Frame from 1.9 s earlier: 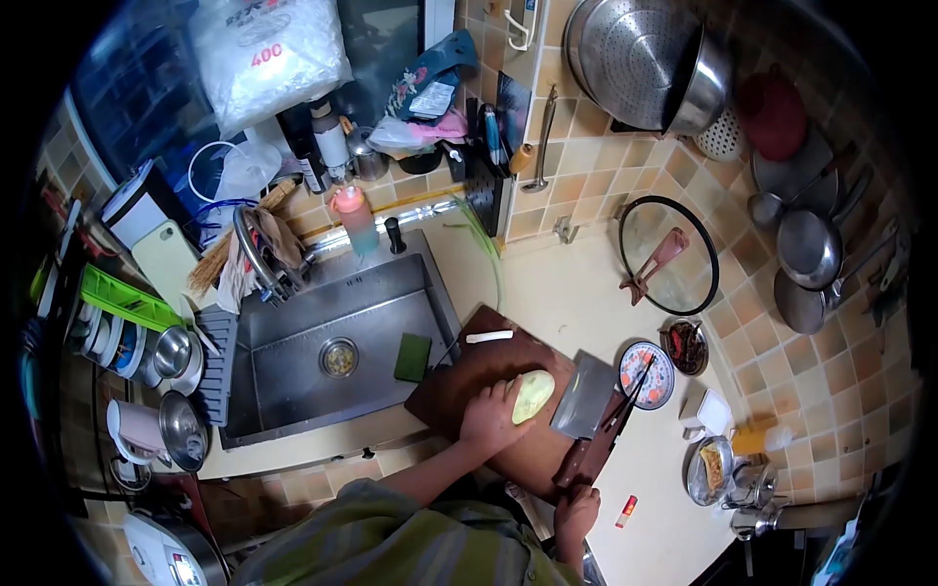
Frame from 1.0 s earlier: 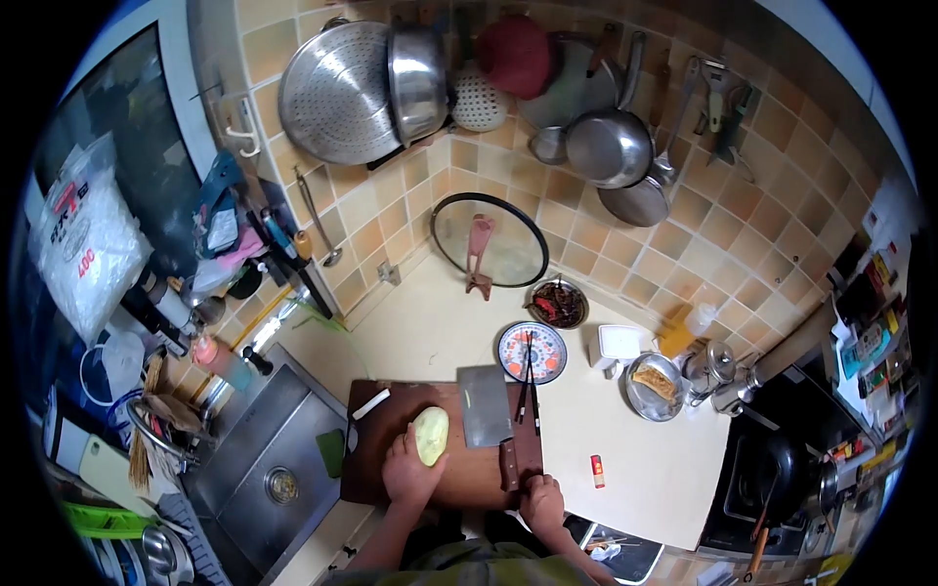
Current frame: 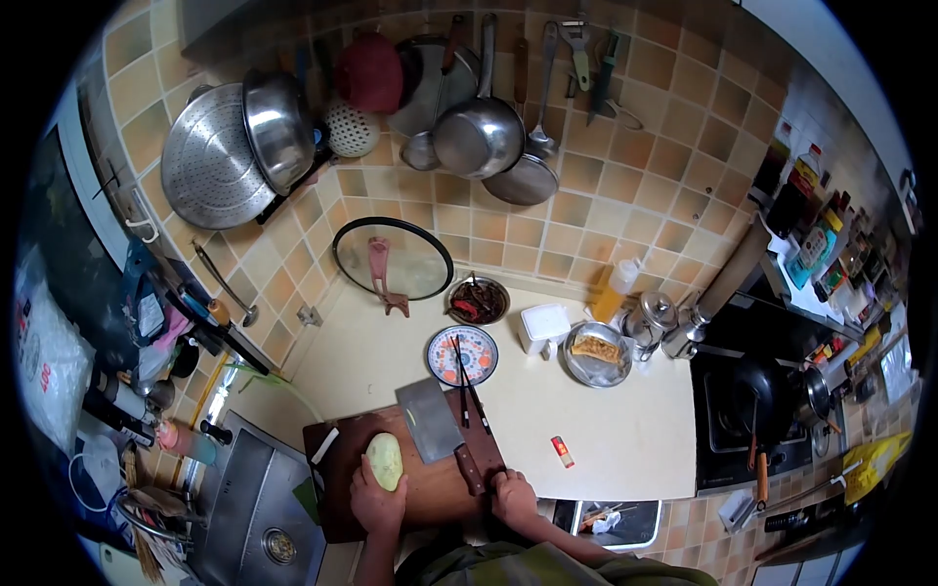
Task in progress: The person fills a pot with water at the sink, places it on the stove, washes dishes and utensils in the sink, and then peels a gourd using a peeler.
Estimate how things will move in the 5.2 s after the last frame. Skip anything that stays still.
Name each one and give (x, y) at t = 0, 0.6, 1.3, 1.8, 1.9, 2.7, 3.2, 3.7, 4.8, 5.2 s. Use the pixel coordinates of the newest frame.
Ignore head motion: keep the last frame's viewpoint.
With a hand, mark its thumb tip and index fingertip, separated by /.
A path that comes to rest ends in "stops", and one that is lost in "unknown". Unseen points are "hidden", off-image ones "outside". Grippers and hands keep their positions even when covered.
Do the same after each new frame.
pale green gourd: (384, 460) (386, 461) (385, 461) (385, 461) (385, 461) (388, 459) (389, 458) (404, 501) (622, 569) (615, 562)
teal vegetable peeler: (602, 78) (602, 78) (602, 78) (602, 78) (602, 78) (613, 56) (586, 194) (604, 575) (648, 575) (641, 538)
left hand: (405, 481)/(363, 457) (405, 482)/(364, 457) (405, 481)/(364, 457) (405, 481)/(364, 457) (406, 480)/(364, 457) (408, 481)/(368, 455) (410, 480)/(367, 453) (393, 489)/(411, 485) (619, 549)/(636, 554) (612, 543)/(629, 548)
right hand: (498, 495)/(498, 484) (497, 494)/(497, 484) (497, 495)/(497, 483) (528, 434)/(531, 418) (569, 353)/(576, 327) (605, 74)/(607, 65) (617, 223)/(592, 229) (601, 581)/(599, 584) (653, 579)/(659, 574) (645, 539)/(648, 540)

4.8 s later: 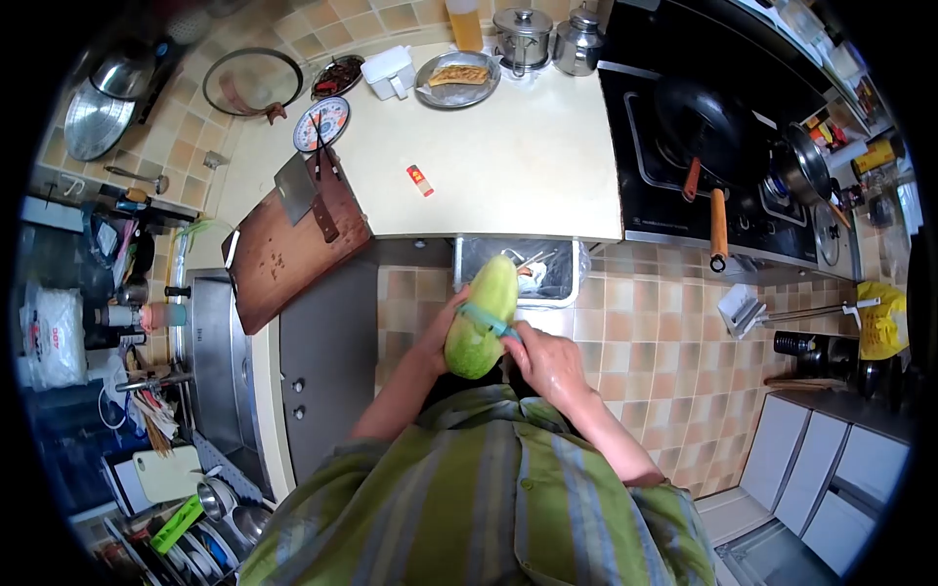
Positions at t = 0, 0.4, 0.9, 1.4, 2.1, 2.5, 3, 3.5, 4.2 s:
pale green gourd: (481, 319) (474, 310) (470, 282) (459, 295) (463, 291) (456, 303) (455, 299) (453, 283) (456, 286)
teal vegetable peeler: (498, 328) (541, 290) (483, 314) (515, 266) (471, 299) (539, 268) (521, 272) (482, 297) (534, 272)
left hand: (468, 287)/(504, 301) (461, 279)/(496, 292) (461, 252)/(495, 267) (455, 257)/(487, 281) (455, 263)/(483, 281) (452, 272)/(477, 289) (449, 266)/(479, 285) (445, 258)/(473, 269) (443, 262)/(472, 272)
right hand: (512, 339)/(525, 332) (545, 291)/(557, 294) (492, 322)/(505, 317) (514, 284)/(530, 285) (482, 310)/(499, 307) (534, 279)/(549, 287) (523, 283)/(537, 286) (488, 313)/(504, 312) (534, 285)/(549, 291)

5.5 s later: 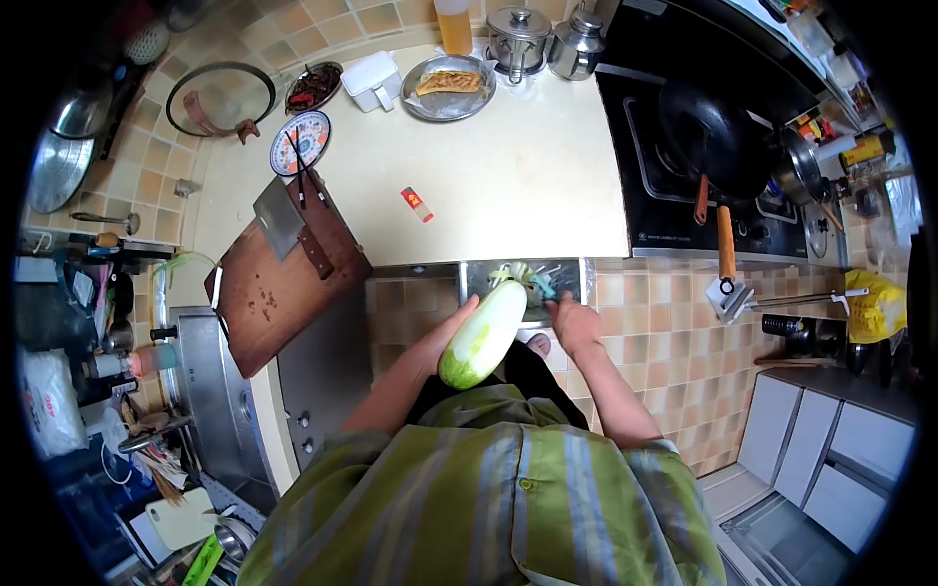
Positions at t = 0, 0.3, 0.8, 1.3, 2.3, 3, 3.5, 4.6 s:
pale green gourd: (484, 335) (478, 324) (478, 329) (472, 331) (473, 317) (473, 332) (476, 322) (477, 320)
teal vegetable peeler: (550, 293) (546, 304) (501, 322) (528, 304) (484, 353) (531, 300) (489, 332) (499, 342)
left hand: (473, 300)/(499, 315) (465, 295)/(499, 308) (468, 295)/(503, 319) (461, 299)/(495, 326) (455, 279)/(502, 293) (461, 297)/(499, 321) (464, 291)/(500, 308) (460, 286)/(500, 298)
right hand: (549, 304)/(563, 304) (546, 322)/(557, 324) (509, 339)/(524, 335) (532, 327)/(546, 326) (490, 365)/(504, 356) (534, 308)/(548, 313) (495, 344)/(509, 337) (504, 357)/(520, 353)

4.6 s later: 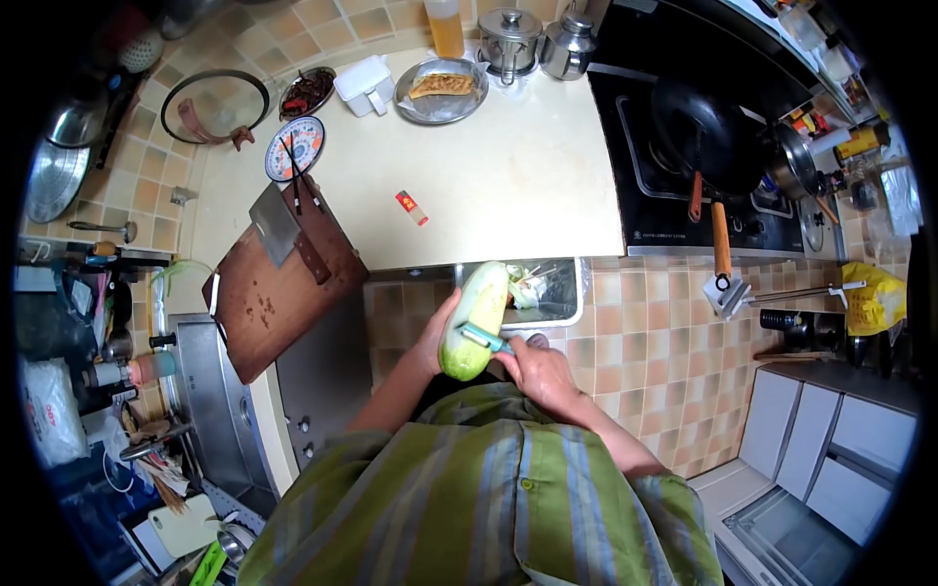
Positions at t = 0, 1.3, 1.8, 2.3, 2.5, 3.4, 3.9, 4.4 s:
pale green gourd: (473, 322) (474, 334) (473, 343) (467, 327) (467, 321) (472, 332) stops
teal vegetable peeler: (495, 343) (516, 301) (503, 318) (535, 304) (493, 347) (511, 324) (545, 295) (521, 294)
left hand: (456, 289)/(496, 299) (462, 297)/(496, 317) (461, 301)/(495, 321) (449, 295)/(485, 305) (450, 293)/(486, 304) (457, 299)/(492, 318) (463, 299)/(492, 324) (465, 299)/(487, 317)
right hand: (501, 358)/(517, 354) (516, 318)/(531, 319) (509, 335)/(526, 333) (537, 319)/(552, 323) (501, 361)/(515, 353) (518, 340)/(534, 341) (538, 301)/(552, 306) (526, 308)/(542, 310)

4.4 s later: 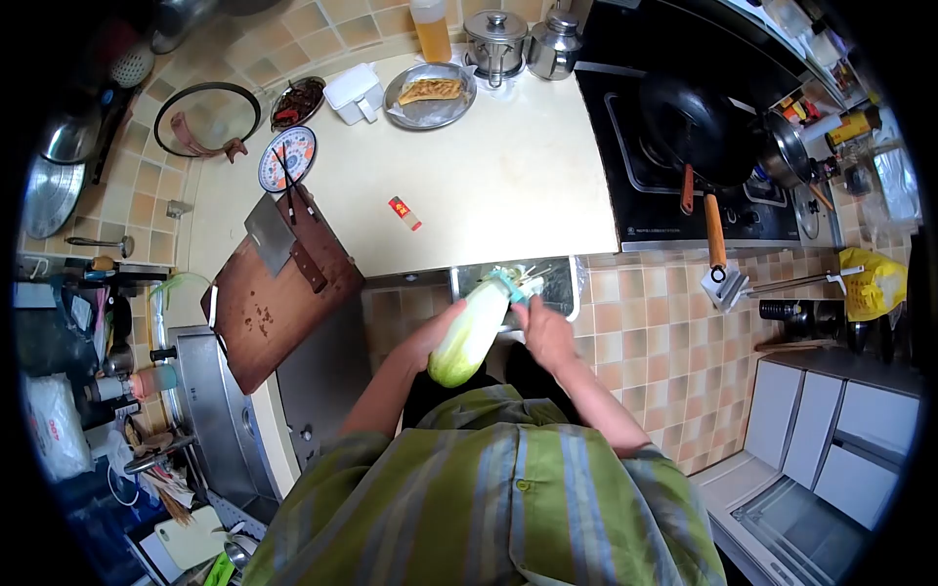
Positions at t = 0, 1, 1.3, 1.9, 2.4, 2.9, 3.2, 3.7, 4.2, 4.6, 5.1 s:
teal vegetable peeler: (516, 294) (488, 323) (537, 294) (526, 288) (501, 330) (496, 324) (539, 288) (486, 336) (526, 289) (517, 290) (537, 289)
left hand: (461, 301)/(484, 319) (461, 300)/(492, 321) (460, 303)/(489, 329) (470, 305)/(493, 326) (456, 289)/(487, 303) (457, 284)/(491, 311) (461, 292)/(495, 322) (460, 286)/(492, 301) (450, 299)/(481, 325) (458, 304)/(498, 329) (473, 324)/(468, 304)
right hand: (522, 308)/(538, 309) (498, 335)/(514, 330) (536, 304)/(551, 307) (527, 301)/(544, 305) (508, 347)/(524, 344) (500, 342)/(520, 338) (536, 296)/(553, 299) (491, 350)/(510, 343) (524, 307)/(539, 311) (521, 307)/(536, 307) (535, 307)/(552, 313)

